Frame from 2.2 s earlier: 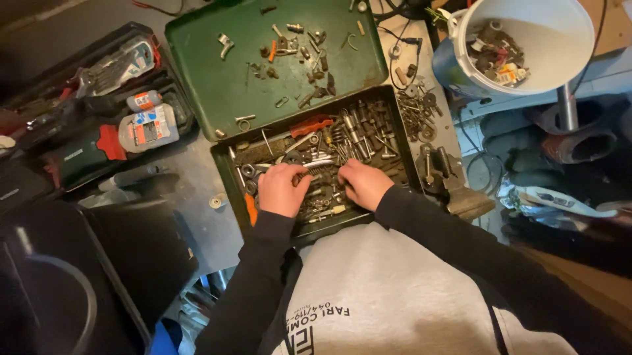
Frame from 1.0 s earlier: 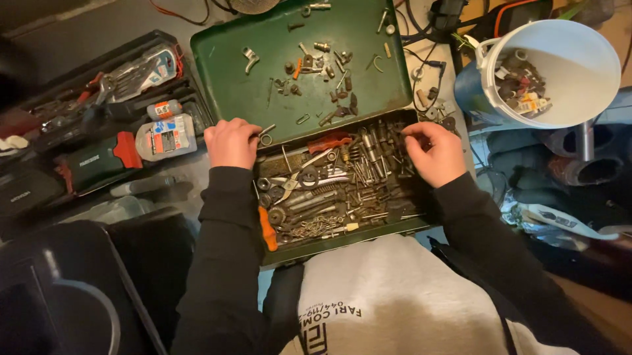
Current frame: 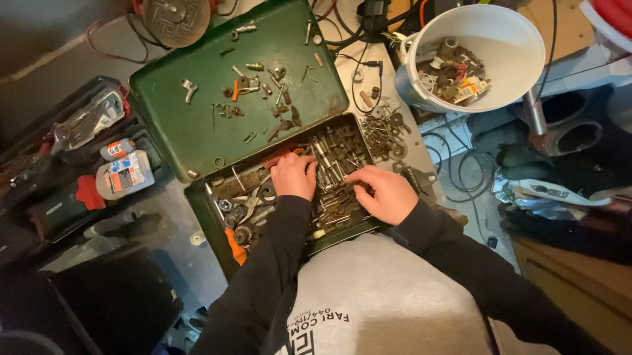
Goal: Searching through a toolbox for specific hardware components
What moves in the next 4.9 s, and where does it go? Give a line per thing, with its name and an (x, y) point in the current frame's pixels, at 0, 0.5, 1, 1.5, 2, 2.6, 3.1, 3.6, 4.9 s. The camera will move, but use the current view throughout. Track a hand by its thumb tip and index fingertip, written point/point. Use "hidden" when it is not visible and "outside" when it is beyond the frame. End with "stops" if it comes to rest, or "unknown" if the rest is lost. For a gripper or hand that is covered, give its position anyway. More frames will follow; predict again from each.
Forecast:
small metal socket: (193, 174) (193, 174) (193, 174) (193, 174) (206, 169) (227, 161) (251, 171) (193, 207) hidden
left hand: (315, 163)/(311, 162) (319, 168)/(315, 165) (297, 165)/(290, 161) (171, 180)/(163, 179) (190, 180)/(179, 192) (223, 170)/(214, 156) (242, 170)/(242, 166) (191, 218)/(181, 209) (189, 213)/(191, 210)
right hand: (359, 185)/(349, 180) (365, 179)/(356, 174) (379, 156)/(374, 150) (328, 162)/(324, 157) (305, 174)/(302, 169) (271, 179)/(263, 164) (244, 176)/(235, 163) (293, 172)/(285, 165) (296, 190)/(289, 185)

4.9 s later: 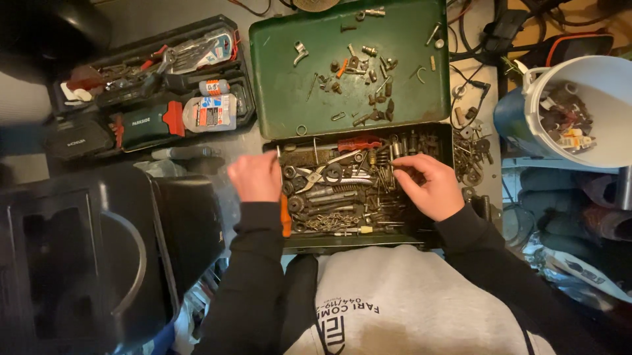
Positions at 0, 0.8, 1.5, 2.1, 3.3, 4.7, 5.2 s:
angled silver metal fitting: (300, 52) (300, 52) (300, 52) (300, 52) (305, 49) (625, 91) (556, 97)
left hand: (276, 162)/(278, 160) (309, 102)/(306, 101) (389, 169)/(382, 169) (396, 183)/(388, 183) (304, 61)/(295, 58) (414, 127)/(408, 122) (360, 111)/(357, 105)
right hand: (400, 171)/(394, 164) (419, 136)/(416, 127) (464, 161)/(462, 152) (461, 174)/(457, 165) (436, 136)/(430, 129) outside (512, 78)/(518, 68)

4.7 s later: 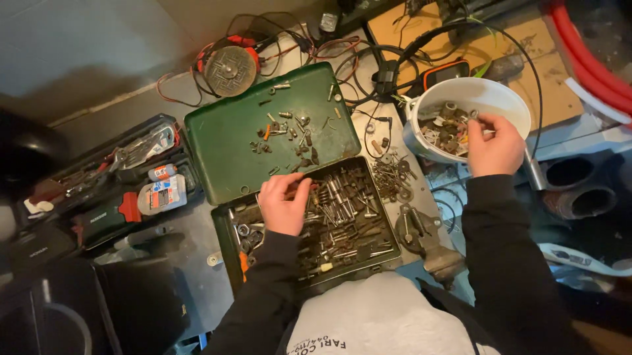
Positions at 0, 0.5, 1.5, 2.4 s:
angled silver metal fitting: (476, 116) (435, 129) stops
left hand: (307, 181)/(302, 178) (268, 176)/(263, 172) (240, 189)/(238, 185) (232, 227)/(229, 222)
right hand: (475, 124)/(478, 118) (379, 127)/(380, 119) (291, 95)/(292, 90) (303, 219)/(303, 213)

